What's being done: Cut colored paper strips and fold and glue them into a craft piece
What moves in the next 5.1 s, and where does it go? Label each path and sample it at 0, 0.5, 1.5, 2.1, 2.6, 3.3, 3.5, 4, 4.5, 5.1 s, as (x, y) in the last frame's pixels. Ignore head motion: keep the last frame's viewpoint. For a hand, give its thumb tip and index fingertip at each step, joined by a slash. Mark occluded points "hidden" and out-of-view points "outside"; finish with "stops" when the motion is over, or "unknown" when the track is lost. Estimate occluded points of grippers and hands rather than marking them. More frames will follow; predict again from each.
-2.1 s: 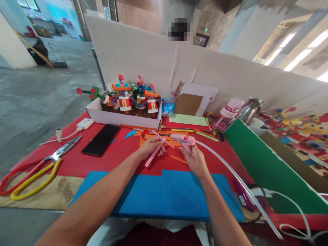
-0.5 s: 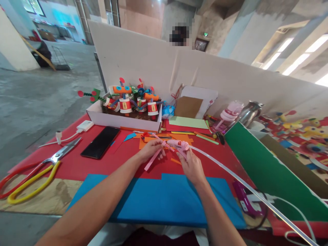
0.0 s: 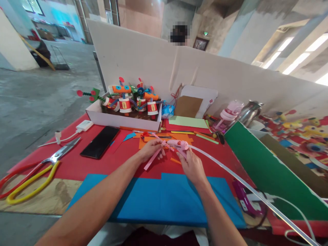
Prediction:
pink hot glue gun: (180, 146) (180, 146) (194, 145) (208, 145) (207, 149) stops
orange paper strip: (176, 161) (176, 161) (176, 161) (176, 161) (176, 161) (175, 166) (171, 149) (178, 140) stops
right hand: (178, 153)/(179, 148) (178, 153)/(179, 148) (189, 149)/(190, 149) (202, 145)/(203, 148) (206, 150)/(209, 157) (177, 163)/(178, 163) (174, 147)/(173, 146) (169, 140)/(169, 144) (167, 141)/(169, 144) (167, 142)/(169, 144)

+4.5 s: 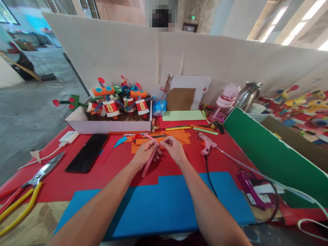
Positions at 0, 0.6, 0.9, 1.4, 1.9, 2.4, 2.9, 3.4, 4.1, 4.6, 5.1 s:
pink paper strip on a thin pink stick: (150, 159) (150, 160) (150, 160) (150, 161) (149, 161) (148, 161) (148, 161) (148, 161) (148, 160) (154, 143) (153, 163)
orange paper strip: (161, 145) (161, 145) (161, 145) (160, 147) (160, 147) hidden hidden hidden (180, 169) (180, 169) (171, 151)

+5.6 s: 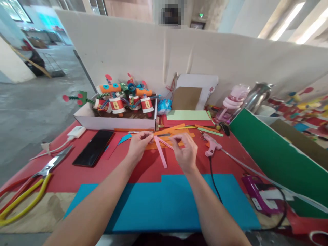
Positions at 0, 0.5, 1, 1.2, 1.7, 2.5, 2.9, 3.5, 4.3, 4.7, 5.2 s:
pink paper strip on a thin pink stick: (160, 152) (167, 156) (170, 159) (164, 140) (175, 138) (176, 137) (177, 140) (177, 143) (148, 147) (149, 146) (147, 139)
orange paper strip: (169, 130) (177, 134) (177, 133) (159, 118) (157, 121) (156, 124) (158, 124) (160, 124) (162, 124) (164, 124) (164, 123)
left hand: (154, 134)/(153, 136) (162, 140)/(160, 141) (163, 142)/(161, 142) (154, 133)/(152, 135) (160, 138)/(157, 139) (162, 139)/(158, 142) (163, 140)/(159, 143) (163, 140)/(159, 143) (163, 143)/(160, 143) (165, 143)/(162, 143) (163, 140)/(161, 142)
right hand: (171, 137)/(171, 141) (162, 140)/(162, 141) (161, 142)/(162, 144) (181, 130)/(180, 130) (160, 139)/(159, 141) (161, 142)/(161, 144) (163, 141)/(162, 143) (163, 141)/(163, 141) (161, 142)/(163, 142) (162, 141)/(164, 141) (165, 138)/(164, 140)

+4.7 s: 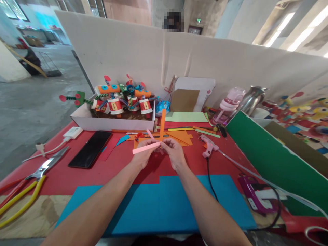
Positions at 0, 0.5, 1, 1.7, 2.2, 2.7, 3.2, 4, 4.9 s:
pink paper strip on a thin pink stick: (147, 147) (145, 140) (147, 138) (153, 130) (153, 131) (154, 131) (158, 128) (155, 130) (156, 127)
orange paper strip: (162, 126) (163, 124) (167, 127) (171, 139) stops

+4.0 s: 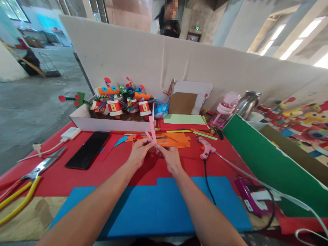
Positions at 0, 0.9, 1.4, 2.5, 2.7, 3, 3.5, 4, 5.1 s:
pink paper strip on a thin pink stick: (153, 131) (155, 129) (158, 129) (170, 137) (170, 137) (169, 137) (170, 137) (171, 138) (172, 145)
orange paper strip: (168, 144) (168, 142) (149, 152) (146, 132) (147, 131) (148, 131) (148, 133) (149, 131) (152, 129)

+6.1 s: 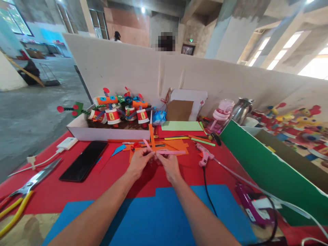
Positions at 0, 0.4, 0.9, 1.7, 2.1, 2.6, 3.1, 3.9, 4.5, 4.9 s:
pink paper strip on a thin pink stick: (170, 152) (167, 152) (143, 159) (143, 145) (145, 145) (146, 146) (148, 143) (154, 139) stops
orange paper strip: (152, 137) (152, 137) (153, 138) (164, 140) (167, 141) (168, 142) (169, 146) (168, 150) (168, 152) (144, 160)

